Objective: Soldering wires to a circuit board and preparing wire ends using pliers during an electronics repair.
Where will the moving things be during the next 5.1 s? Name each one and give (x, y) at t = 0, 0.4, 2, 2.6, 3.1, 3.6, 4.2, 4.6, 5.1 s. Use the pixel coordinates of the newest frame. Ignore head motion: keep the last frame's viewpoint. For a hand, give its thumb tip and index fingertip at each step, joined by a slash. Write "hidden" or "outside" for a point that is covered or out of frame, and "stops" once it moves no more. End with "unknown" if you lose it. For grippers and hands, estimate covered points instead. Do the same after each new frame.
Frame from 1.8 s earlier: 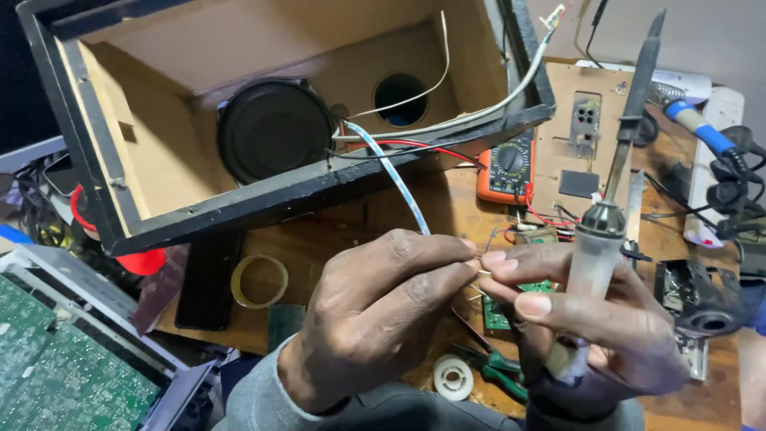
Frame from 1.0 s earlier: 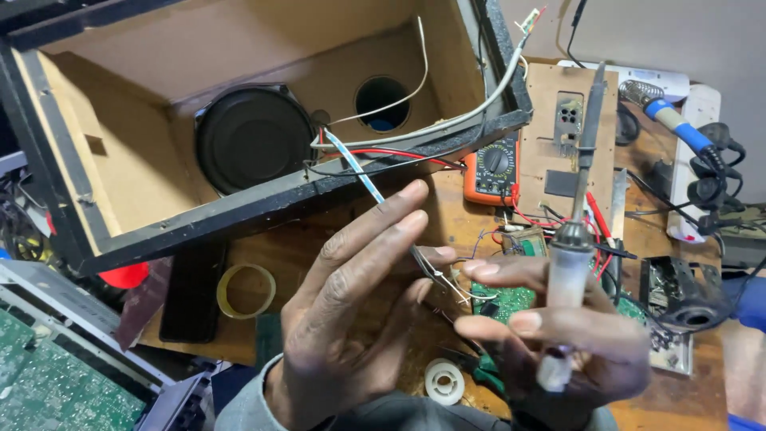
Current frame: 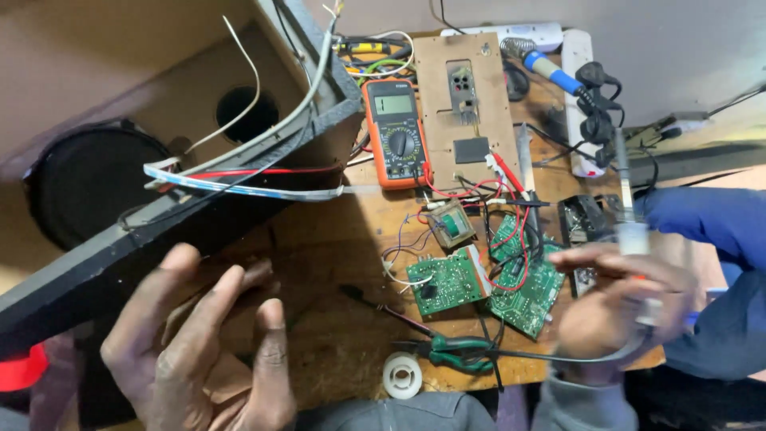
white-handled soldering iron: (631, 225) (626, 256) (450, 300) (437, 288) (484, 181) (459, 187) (506, 328) (501, 336) (494, 352)
blue and white ribbon cable: (257, 192) (257, 192) (257, 192) (257, 192) (257, 192) (260, 193) (241, 215) (240, 220) (238, 222)
short piece of solder wire: hidden hidden hidden hidden (356, 310) hidden hidden hidden (310, 357)
left hand: (270, 299)/(229, 279) (230, 299)/(232, 286) (377, 350)/(375, 338) (386, 358)/(384, 336) (347, 311)/(336, 310) (331, 288)/(340, 287) (305, 341)/(306, 348) (310, 354)/(306, 371) (303, 360)/(299, 384)
right hand: (651, 276)/(617, 257) (668, 283)/(634, 256) (429, 369)/(435, 338) (416, 357)/(410, 344) (400, 238)/(426, 237) (383, 268)/(397, 246) (551, 330)/(519, 306) (536, 321)/(510, 321) (536, 348)/(503, 327)

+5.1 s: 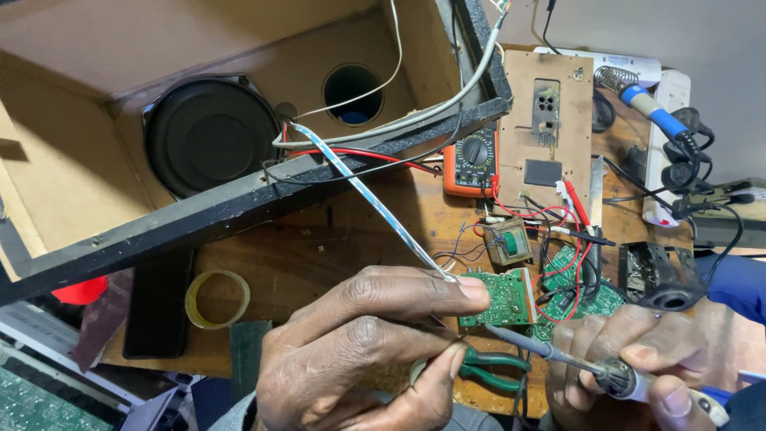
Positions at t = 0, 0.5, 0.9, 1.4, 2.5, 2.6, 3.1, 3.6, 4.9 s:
white-handled soldering iron: (615, 377) (609, 379) (610, 379) (610, 380) (587, 302) (556, 300) (515, 287) (617, 292) (534, 341)
blue and white ribbon cable: (363, 192) (361, 191) (362, 189) (362, 188) (360, 194) (379, 132) stops
dark sandpaper piece: (249, 354) (249, 354) (249, 354) (249, 354) hidden hidden hidden (254, 362) (410, 287)
short piece of solder wire: (464, 336) (463, 339) (465, 337) (464, 336) (446, 337) (423, 326) hidden hidden hidden
left hand: (459, 338)/(447, 360) (462, 346)/(447, 368) (464, 347)/(445, 366) (463, 344)/(448, 362) (444, 345)/(435, 346) (424, 336)/(414, 333) (330, 276)/(322, 260) (249, 338)/(225, 381) (412, 317)/(393, 252)
right hand: (669, 384)/(634, 355) (659, 386)/(627, 359) (666, 383)/(628, 359) (661, 394)/(617, 370) (562, 282)/(564, 275) (573, 301)/(567, 295) (531, 288)/(521, 273) (640, 294)/(640, 288) (550, 358)/(548, 338)

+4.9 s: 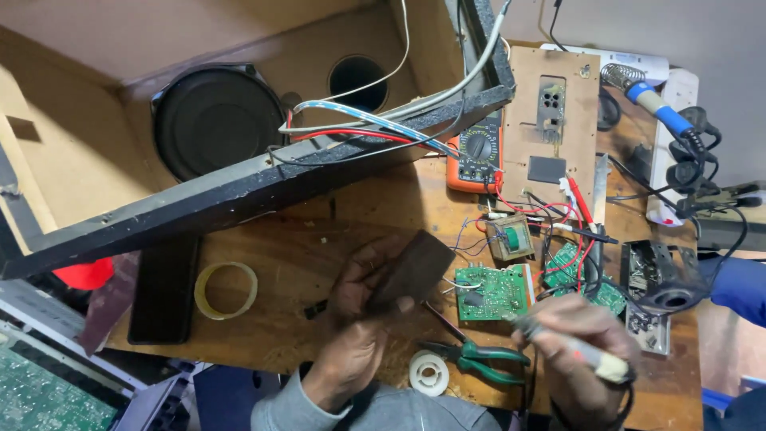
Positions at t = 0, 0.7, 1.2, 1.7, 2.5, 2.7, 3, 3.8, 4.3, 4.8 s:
white-handled soldering iron: (533, 329) (504, 333) (570, 281) (554, 283) (544, 281) (551, 290) (506, 297) (615, 288) (577, 143) (632, 212)
blue and white ribbon cable: (381, 122) (381, 122) (381, 122) (381, 122) (381, 122) (381, 122) (381, 122) (381, 122) (381, 122) (399, 118)
white solder spool: (429, 374) (429, 374) (429, 374) (429, 374) (429, 370) (426, 352) (416, 327) (378, 319) (394, 289) (429, 286)
dark sandpaper piece: (410, 275) (409, 281) (351, 213) stops
left hand: (412, 304)/(395, 240) (412, 317)/(400, 248) (332, 269)/(334, 243) (418, 361)/(435, 350) (440, 411)/(444, 345) (441, 371)/(438, 354) (436, 345)/(431, 307) (421, 313)/(416, 316) (455, 255)/(442, 262) (506, 260)/(484, 267)
right hand: (548, 346)/(546, 327) (511, 348)/(504, 325) (578, 281)/(587, 275) (569, 286)/(575, 286) (563, 284)/(566, 285) (576, 299)/(570, 281) (464, 348)/(491, 314) (558, 366)/(593, 302) (504, 170)/(560, 170) (542, 235)/(607, 253)

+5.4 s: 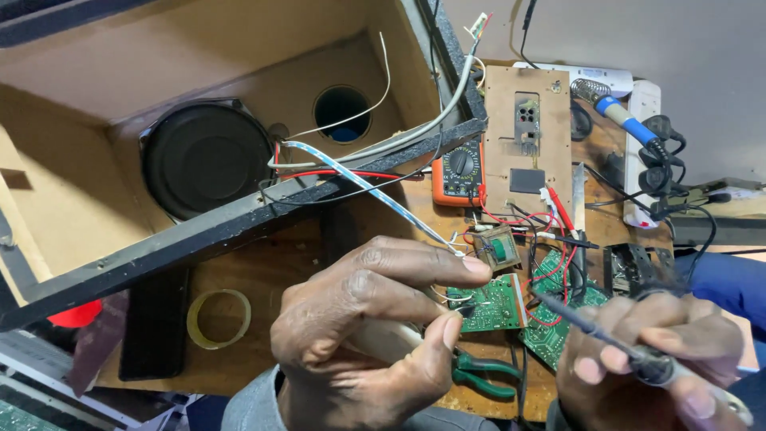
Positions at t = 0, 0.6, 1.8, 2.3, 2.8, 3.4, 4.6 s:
white-handled soldering iron: (649, 365) (623, 364) (613, 363) (562, 293) (547, 278) (552, 269) (537, 270)
white solder spool: (385, 341) (389, 346) (379, 351) (371, 355) (386, 369) (348, 350) (367, 316)
left hand: (458, 312)/(441, 324) (464, 321)/(448, 328) (451, 327)/(437, 338) (439, 337)/(425, 342) (456, 341)/(438, 358) (404, 328)/(395, 342) (431, 297)/(424, 304)
right hand: (687, 395)/(653, 345) (657, 380)/(627, 335) (654, 381)/(617, 335) (583, 315)/(584, 277) (478, 328)/(506, 271) (479, 298)/(515, 289) (466, 301)/(519, 291)

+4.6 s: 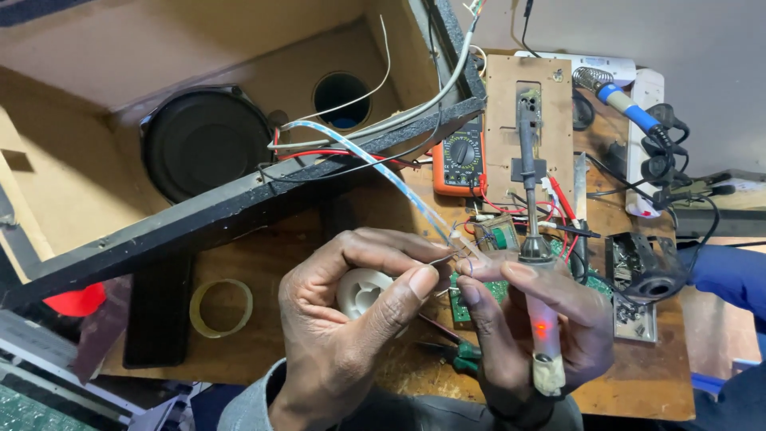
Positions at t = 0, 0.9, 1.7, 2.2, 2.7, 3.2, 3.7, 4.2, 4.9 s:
white-handled soldering iron: (535, 251) (537, 149) (592, 272) (649, 286) (647, 313) (597, 312) (671, 298) (620, 349) (613, 349)
blue and white ribbon cable: (381, 168) (381, 126) (396, 170) (387, 176) (375, 183) (371, 180) (366, 186) stops
white solder spool: (364, 295) (347, 295) (382, 323) (409, 346) (394, 360) (394, 364) (392, 350) (403, 346) (404, 347)
left hand: (428, 276)/(421, 283) (406, 274)/(397, 284) (492, 328)/(477, 332) (476, 317)/(467, 324) (465, 343)/(449, 348) (463, 342)/(446, 352) (461, 326)/(450, 328) (468, 319)/(456, 326) (469, 320)/(456, 330)
right hand: (464, 285)/(517, 273) (464, 182)/(526, 154) (553, 285)/(533, 316) (625, 314)/(627, 289) (595, 340)/(635, 333) (562, 329)/(503, 309) (742, 356)/(686, 274) (651, 358)/(632, 329) (648, 360)/(625, 330)

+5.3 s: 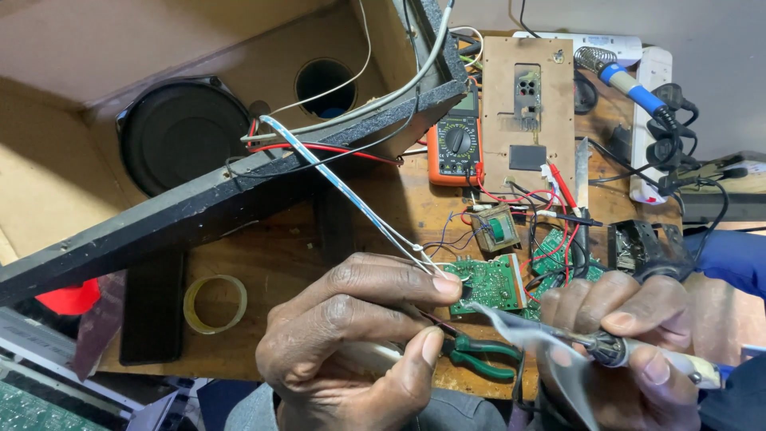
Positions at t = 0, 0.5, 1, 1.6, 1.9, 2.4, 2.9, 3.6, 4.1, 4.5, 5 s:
white-handled soldering iron: (607, 350) (624, 325) (535, 233) (529, 233) (538, 237) (567, 254) (556, 305) (595, 357) (581, 361) stops
blue and white ribbon cable: (336, 182) (333, 181) (335, 184) (361, 171) (368, 168) (361, 165) (359, 163) (345, 165) stops
white solder spool: (370, 358) (364, 358) (355, 362) (368, 354) (373, 349) (382, 343) (367, 346) (351, 344) (349, 346) stops
left hand: (439, 330)/(428, 336) (432, 332)/(419, 337) (426, 345)/(412, 348) (439, 324)/(431, 345) (456, 328)/(454, 329) (438, 312)/(431, 323) (433, 323)/(422, 331) (421, 321)/(413, 327) (418, 318)/(415, 325) (416, 322)/(413, 326) (414, 327)/(413, 329)
right hand: (642, 357)/(620, 332) (655, 327)/(638, 321) (462, 297)/(523, 253) (471, 282)/(517, 266) (484, 281)/(526, 271) (513, 280)/(554, 286) (462, 323)/(512, 316) (633, 376)/(603, 334) (614, 380)/(589, 338) (651, 370)/(610, 353) (623, 382)/(597, 344)

